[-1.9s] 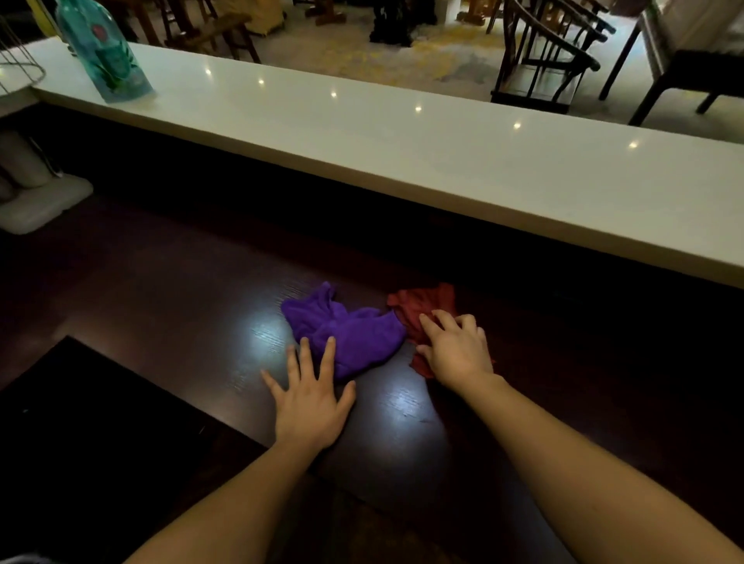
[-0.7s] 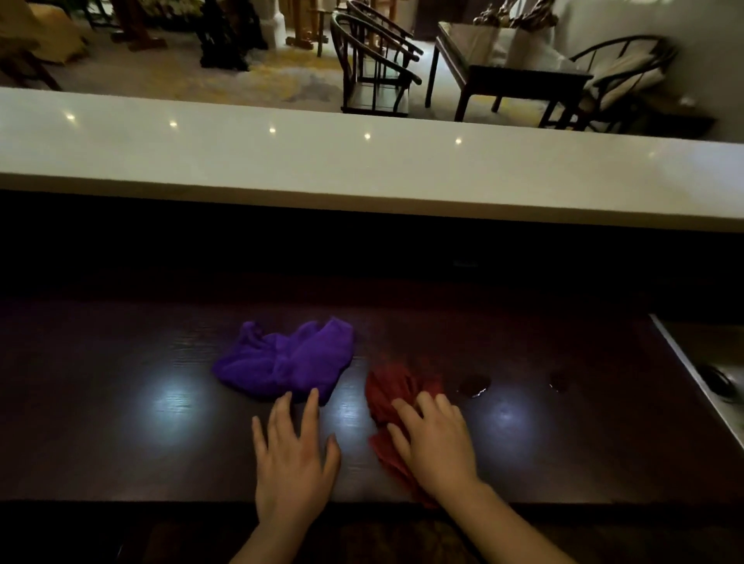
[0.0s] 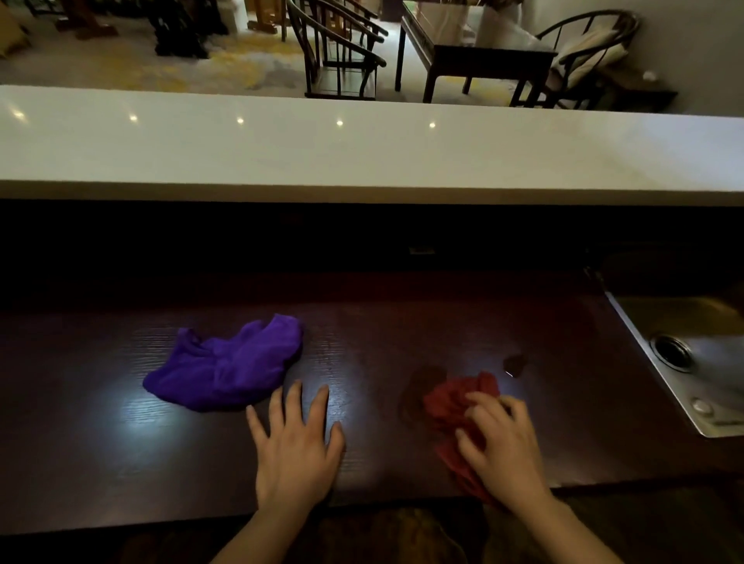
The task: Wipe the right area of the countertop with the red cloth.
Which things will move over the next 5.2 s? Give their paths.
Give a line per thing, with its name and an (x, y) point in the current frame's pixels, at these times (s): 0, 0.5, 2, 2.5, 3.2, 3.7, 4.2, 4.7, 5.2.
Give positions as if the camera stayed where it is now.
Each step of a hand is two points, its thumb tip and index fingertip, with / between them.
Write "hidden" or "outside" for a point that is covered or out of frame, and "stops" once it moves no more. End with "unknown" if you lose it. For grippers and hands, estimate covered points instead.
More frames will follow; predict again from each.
red cloth: (458, 419) (450, 417) (355, 362) (347, 364) (375, 317) (423, 354) (466, 380) (518, 389) (531, 374)
left hand: (337, 427)/(321, 394) (336, 427)/(320, 394) (330, 424)/(309, 385) (328, 428)/(309, 390) (329, 426)/(310, 388) (327, 422)/(308, 388) (337, 425)/(323, 389) stops
right hand: (460, 432)/(466, 421) (460, 427)/(454, 410) (365, 391)/(361, 363) (345, 382)/(346, 361) (360, 324)/(362, 304) (414, 359)/(412, 342) (456, 386)/(454, 367) (509, 391)/(513, 376) (521, 373)/(525, 362)

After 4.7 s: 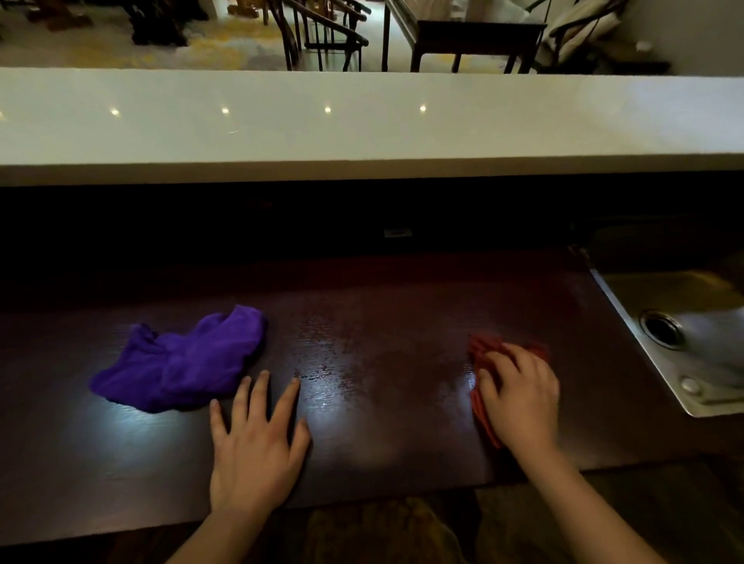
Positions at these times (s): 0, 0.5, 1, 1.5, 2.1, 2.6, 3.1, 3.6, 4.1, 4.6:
red cloth: (495, 374) (509, 358) (501, 329) (481, 317) (456, 323) (467, 308) (470, 305) (371, 351) (376, 318) (349, 364)
right hand: (485, 377)/(490, 361) (498, 358)/(503, 346) (483, 327)/(489, 311) (456, 322)/(462, 303) (430, 331)/(435, 310) (441, 314)/(449, 296) (452, 312)/(456, 296) (368, 379)/(357, 358) (386, 303)/(379, 292) (338, 435)/(319, 394)

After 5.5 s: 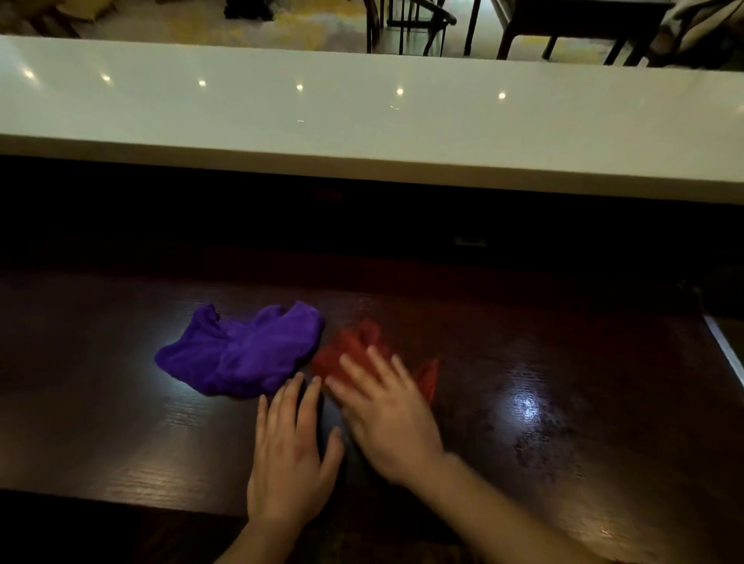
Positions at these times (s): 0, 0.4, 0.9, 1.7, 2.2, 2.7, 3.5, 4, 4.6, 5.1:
red cloth: (365, 361) (589, 345) (532, 323) (540, 383) (395, 302) (377, 339) (364, 385) (333, 297) (484, 330) (490, 352)
left hand: (335, 432)/(317, 382) (341, 434)/(326, 393) (348, 434)/(334, 390) (342, 434)/(331, 390) (339, 432)/(334, 390) (317, 421)/(289, 369) (311, 419)/(301, 387) stops
right hand: (345, 412)/(330, 377) (554, 354)/(557, 327) (498, 336)/(499, 306) (525, 420)/(515, 382) (379, 332)/(369, 304) (355, 374)/(346, 341) (362, 434)/(338, 403) (330, 326)/(311, 303) (484, 374)/(468, 341) (487, 393)/(471, 361)

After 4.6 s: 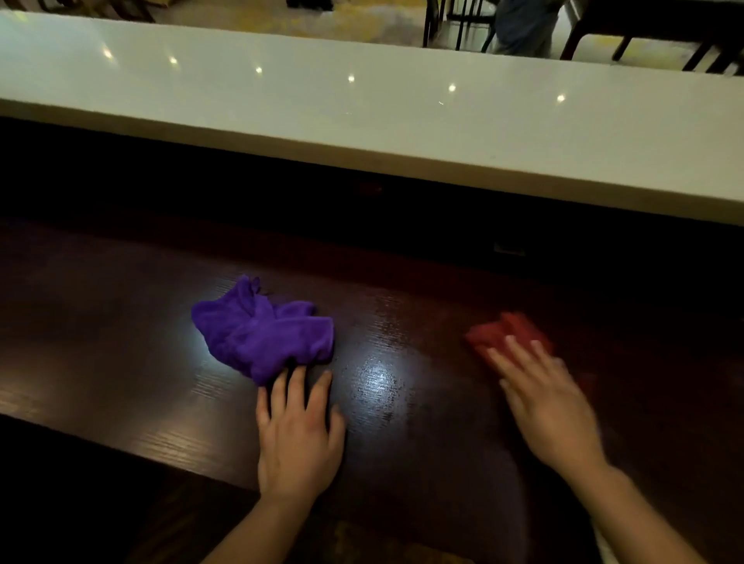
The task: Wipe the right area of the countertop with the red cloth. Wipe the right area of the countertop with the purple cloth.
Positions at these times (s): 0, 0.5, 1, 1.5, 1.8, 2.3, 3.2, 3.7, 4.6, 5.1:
red cloth: (514, 343) (517, 366) (516, 349) (383, 411) (426, 334) (274, 259) (290, 277) stops
purple cloth: (263, 333) (263, 333) (263, 333) (263, 333) (263, 333) (263, 333) (388, 285) (442, 315) (495, 408) (549, 441)
left hand: (333, 411)/(322, 378) (333, 409)/(321, 378) (334, 410)/(320, 380) (328, 416)/(324, 383) (267, 446)/(290, 404) (253, 443)/(271, 395) (251, 428)/(257, 396) (258, 427)/(272, 384) (377, 411)/(370, 369) (376, 409)/(369, 367)
right hand: (509, 388)/(497, 352) (510, 409)/(497, 373) (489, 381)/(483, 348) (356, 470)/(340, 422) (403, 366)/(390, 331) (265, 272)/(254, 259) (345, 300)/(358, 271) (394, 346)/(405, 315) (455, 472)/(457, 428) (501, 495)/(509, 452)

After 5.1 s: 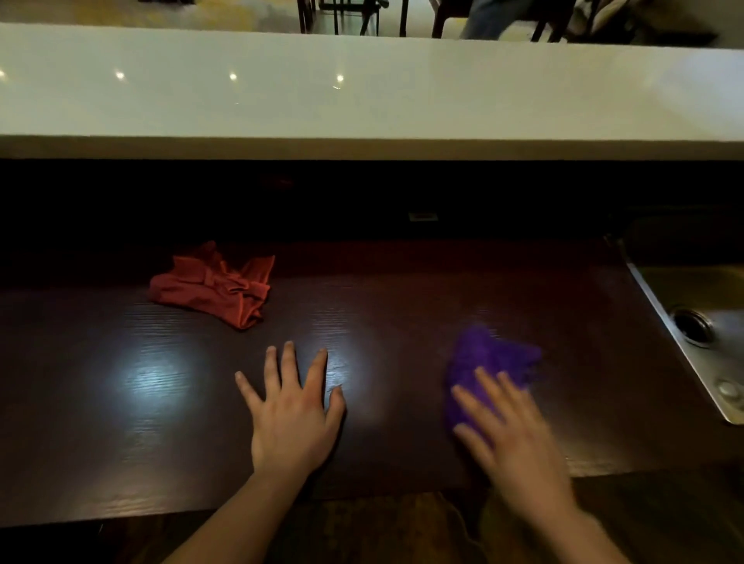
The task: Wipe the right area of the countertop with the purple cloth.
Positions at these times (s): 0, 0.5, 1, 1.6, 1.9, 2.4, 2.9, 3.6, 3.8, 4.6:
purple cloth: (488, 372) (582, 365) (506, 323) (496, 278) (354, 299) (395, 268) (490, 346) (349, 255) (309, 297) (158, 325)
left hand: (335, 389)/(319, 354) (336, 391)/(319, 357) (336, 390)/(318, 355) (335, 394)/(318, 359) (335, 397)/(317, 363) (337, 396)/(318, 366) (338, 395)/(317, 365) (328, 393)/(307, 361) (324, 391)/(307, 372) (103, 423)/(100, 387)
right hand: (460, 427)/(459, 390) (543, 395)/(547, 367) (480, 362)/(484, 333) (465, 308)/(470, 285) (330, 347)/(329, 319) (382, 306)/(379, 284) (466, 397)/(463, 366) (319, 270)/(326, 248) (298, 344)/(291, 319) (129, 377)/(130, 344)

